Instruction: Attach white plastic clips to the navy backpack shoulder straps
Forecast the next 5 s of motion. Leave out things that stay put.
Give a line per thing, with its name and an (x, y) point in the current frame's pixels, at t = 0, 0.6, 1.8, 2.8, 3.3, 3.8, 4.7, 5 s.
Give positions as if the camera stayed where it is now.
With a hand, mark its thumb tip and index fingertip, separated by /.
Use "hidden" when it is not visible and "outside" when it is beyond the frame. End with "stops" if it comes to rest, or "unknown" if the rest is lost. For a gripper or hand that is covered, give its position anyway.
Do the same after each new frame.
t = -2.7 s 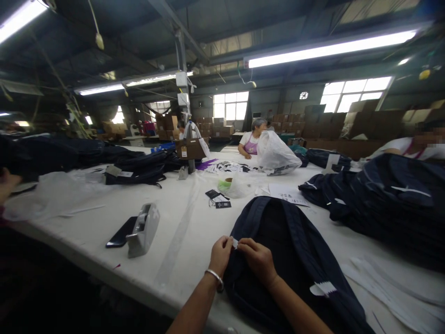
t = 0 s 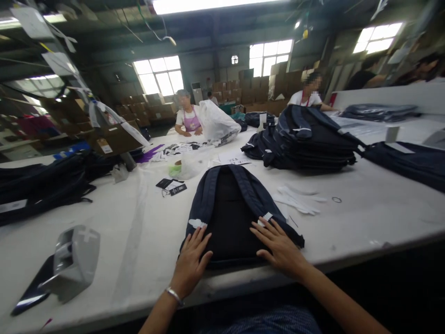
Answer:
navy backpack: (233, 213) (233, 212) (236, 217) (239, 212) (238, 212) (238, 215) stops
left hand: (209, 252)/(210, 232) (238, 237)/(238, 229) (279, 209)/(270, 218) (282, 217)/(288, 209) (283, 211)/(279, 212) (280, 248)/(294, 234) (204, 288)/(210, 286) (207, 267)/(194, 251)
right hand: (260, 251)/(253, 227) (280, 261)/(278, 256) (275, 230)/(297, 213) (292, 219)/(284, 220) (294, 220)/(286, 219) (300, 220)/(290, 224) (233, 269)/(219, 243) (233, 244)/(227, 232)

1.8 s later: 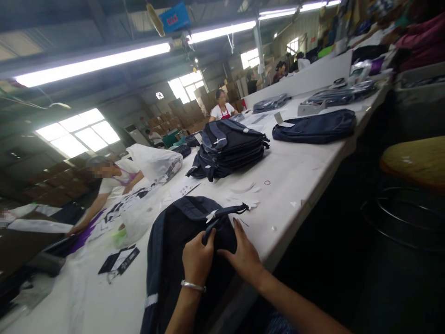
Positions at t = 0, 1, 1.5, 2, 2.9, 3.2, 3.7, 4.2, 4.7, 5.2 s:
left hand: (213, 231)/(213, 242) (220, 236)/(224, 224) (220, 229)/(220, 230) (235, 265)/(239, 243) outside outside (171, 323)/(156, 316) (161, 328)/(143, 323) outside/(154, 317) outside/(158, 318)
right hand: (222, 250)/(236, 220) (230, 232)/(226, 235) (232, 230)/(229, 233) (243, 224)/(239, 232) (201, 326)/(175, 307) (191, 296)/(184, 285) (196, 293)/(188, 280) (198, 295)/(186, 285) (200, 301)/(183, 298) (202, 300)/(183, 300)

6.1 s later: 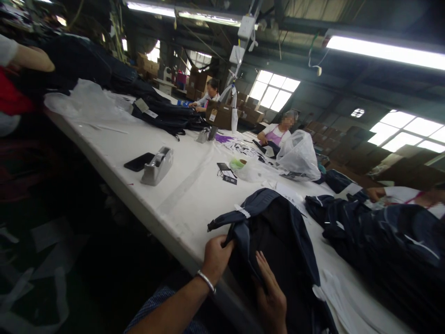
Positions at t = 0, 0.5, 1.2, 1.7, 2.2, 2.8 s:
left hand: (236, 238)/(236, 249) (232, 242)/(232, 236) (221, 241)/(221, 233) (218, 239)/(217, 246) (240, 260)/(248, 249) (240, 260)/(244, 239)
right hand: (257, 278)/(256, 259) (257, 278)/(254, 260) (251, 285)/(241, 264) (241, 309)/(238, 280) (313, 303)/(324, 282) (302, 300)/(299, 281)

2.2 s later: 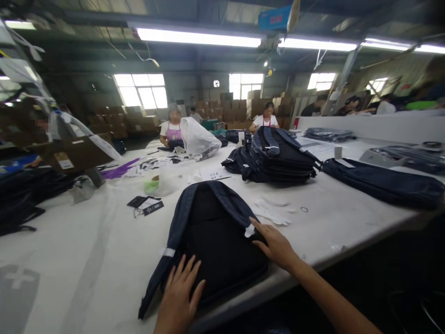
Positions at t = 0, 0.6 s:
left hand: (198, 278)/(199, 258) (196, 280)/(189, 257)
right hand: (256, 237)/(251, 218) (250, 244)/(242, 234)

